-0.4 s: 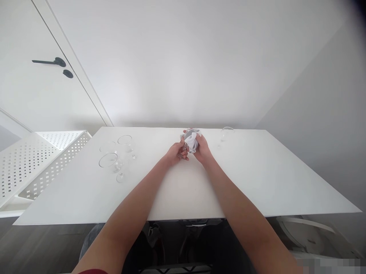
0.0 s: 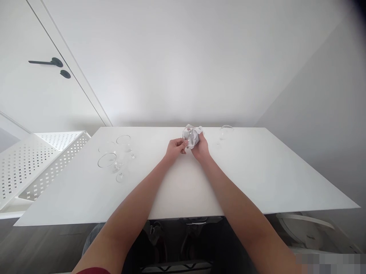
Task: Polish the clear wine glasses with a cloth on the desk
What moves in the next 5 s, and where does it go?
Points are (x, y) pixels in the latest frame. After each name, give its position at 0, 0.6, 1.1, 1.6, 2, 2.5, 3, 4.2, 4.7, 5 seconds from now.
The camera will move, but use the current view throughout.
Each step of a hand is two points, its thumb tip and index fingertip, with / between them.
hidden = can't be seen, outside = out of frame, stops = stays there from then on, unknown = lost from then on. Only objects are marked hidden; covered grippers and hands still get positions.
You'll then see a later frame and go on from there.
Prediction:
left hand: (190, 141)/(187, 147) (192, 144)/(190, 152) (190, 146)/(189, 153) (191, 145)/(187, 151) (191, 143)/(190, 152) (192, 144)/(191, 154) (189, 140)/(188, 149) stops
right hand: (200, 129)/(194, 130) (197, 131)/(197, 126) (201, 129)/(186, 135) (193, 133)/(194, 126) (205, 126)/(191, 133) (200, 129)/(199, 128) (199, 131)/(193, 135) (196, 132)/(196, 127) (202, 128)/(195, 133) (199, 128)/(193, 133)

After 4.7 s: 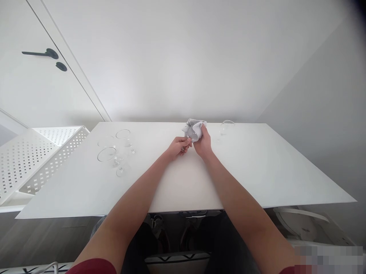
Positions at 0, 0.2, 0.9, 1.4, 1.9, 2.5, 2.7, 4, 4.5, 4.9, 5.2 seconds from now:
light grey cloth: (194, 129) (192, 129) (194, 130) (195, 130) (192, 129) (198, 133) (194, 129) (183, 143) (182, 145) (183, 143) (181, 141)
clear wine glass: (192, 135) (190, 135) (192, 135) (193, 135) (188, 132) (195, 138) (190, 132) (179, 136) (176, 133) stops
left hand: (193, 138)/(190, 147) (191, 137)/(189, 146) (192, 138)/(189, 146) (193, 141)/(188, 148) (189, 134)/(187, 143) (194, 140)/(191, 149) (189, 134)/(188, 143) (176, 126)/(182, 129) (168, 124)/(173, 122) (173, 125)/(177, 123) (173, 125)/(177, 122)
right hand: (203, 122)/(196, 128) (200, 122)/(194, 128) (201, 124)/(197, 131) (196, 126)/(196, 124) (198, 126)/(195, 131) (202, 124)/(194, 127) (197, 125)/(192, 131) (182, 134)/(178, 140) (180, 136)/(177, 141) (182, 133)/(178, 139) (176, 140)/(178, 140)

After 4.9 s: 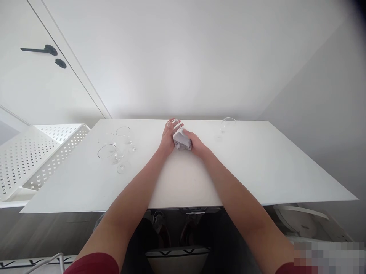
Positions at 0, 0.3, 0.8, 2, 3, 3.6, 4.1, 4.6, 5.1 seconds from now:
right hand: (181, 131)/(178, 136) (176, 137)/(178, 137) (175, 137)/(178, 138) (176, 137)/(180, 138) (176, 138)/(178, 139) (180, 135)/(178, 141) (179, 133)/(178, 139) stops

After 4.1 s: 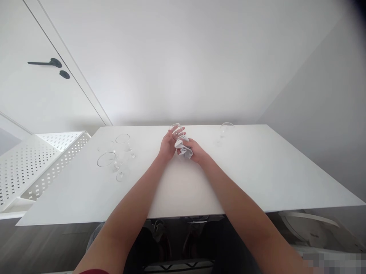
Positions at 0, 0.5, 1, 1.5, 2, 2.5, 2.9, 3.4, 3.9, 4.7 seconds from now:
light grey cloth: (184, 148) (179, 144) (181, 147) (180, 143) (180, 144) (192, 138) (190, 140) (192, 135) (192, 138) (189, 137)
clear wine glass: (178, 135) (177, 134) (178, 135) (177, 133) (176, 134) (171, 131) (175, 133) (177, 133) (174, 134) (174, 134)
left hand: (170, 128)/(179, 127) (168, 127)/(178, 128) (170, 128)/(177, 128) (173, 129)/(179, 128) (173, 129)/(178, 128) (172, 130)/(167, 125) (180, 134)/(171, 127) (180, 134)/(173, 128) (179, 132)/(173, 132) (176, 130)/(175, 132)
right hand: (179, 139)/(178, 145) (175, 142)/(177, 145) (176, 140)/(177, 143) (175, 141)/(176, 141) (176, 142)/(178, 142) (198, 128)/(194, 131) (189, 132)/(190, 132) (197, 128)/(193, 129) (194, 129)/(191, 132) (185, 133)/(187, 134)

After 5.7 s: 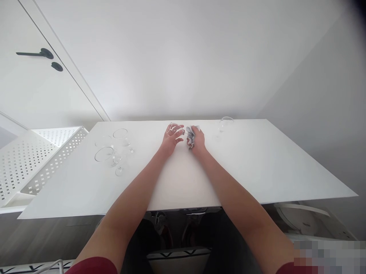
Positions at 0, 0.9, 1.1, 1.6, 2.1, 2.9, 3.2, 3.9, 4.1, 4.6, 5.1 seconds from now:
light grey cloth: (190, 137) (186, 134) (187, 134) (186, 136) (187, 136) (186, 137) (185, 134) (189, 135) (181, 138) (180, 140) (188, 135)
clear wine glass: (177, 130) (171, 128) (171, 128) (171, 128) (172, 128) (172, 129) (169, 127) (180, 135) (177, 132) (173, 129) (167, 128)
left hand: (183, 131)/(179, 127) (172, 126)/(169, 122) (173, 126)/(170, 122) (174, 127)/(171, 123) (176, 128)/(172, 123) (175, 127)/(172, 123) (172, 126)/(170, 122) (180, 128)/(185, 128) (181, 129)/(182, 126) (169, 125)/(177, 124) (170, 124)/(170, 120)
right hand: (192, 125)/(192, 130) (191, 124)/(186, 125) (193, 123)/(185, 126) (191, 122)/(185, 127) (192, 122)/(186, 128) (189, 123)/(185, 132) (184, 126)/(182, 129) (196, 124)/(187, 129) (186, 126)/(178, 130) (178, 132)/(178, 140) (185, 136)/(183, 135)

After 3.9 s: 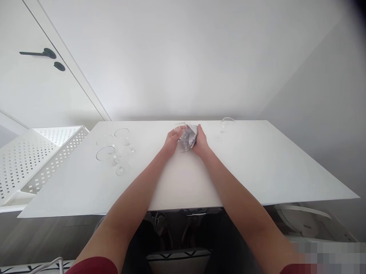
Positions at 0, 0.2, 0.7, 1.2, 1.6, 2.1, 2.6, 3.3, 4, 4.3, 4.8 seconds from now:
light grey cloth: (190, 135) (182, 138) (181, 140) (189, 135) (179, 146) (179, 149) (193, 142) (196, 141) (166, 146) (124, 164) (171, 136)
clear wine glass: (182, 135) (179, 132) (175, 128) (169, 128) (171, 128) (180, 128) (210, 126) (215, 127) stops
clear wine glass: (110, 158) (110, 158) (110, 158) (110, 158) (110, 158) (110, 158) (110, 158) (110, 158) (110, 158) (110, 158) (153, 125)
left hand: (182, 128)/(187, 128) (182, 129)/(184, 126) (171, 125)/(179, 124) (172, 124)/(172, 120) (178, 128)/(174, 121) (184, 132)/(176, 120) (180, 128)/(175, 123) (176, 125)/(177, 128) (165, 125)/(169, 129) (165, 125)/(168, 128) (172, 127)/(171, 127)
right hand: (197, 124)/(189, 129) (187, 126)/(180, 131) (179, 132)/(179, 140) (186, 136)/(184, 135) (181, 150)/(172, 142) (181, 153)/(179, 146) (194, 149)/(193, 147) (197, 147)/(196, 147) (166, 150)/(159, 133) (127, 168)/(108, 152) (165, 132)/(166, 130)

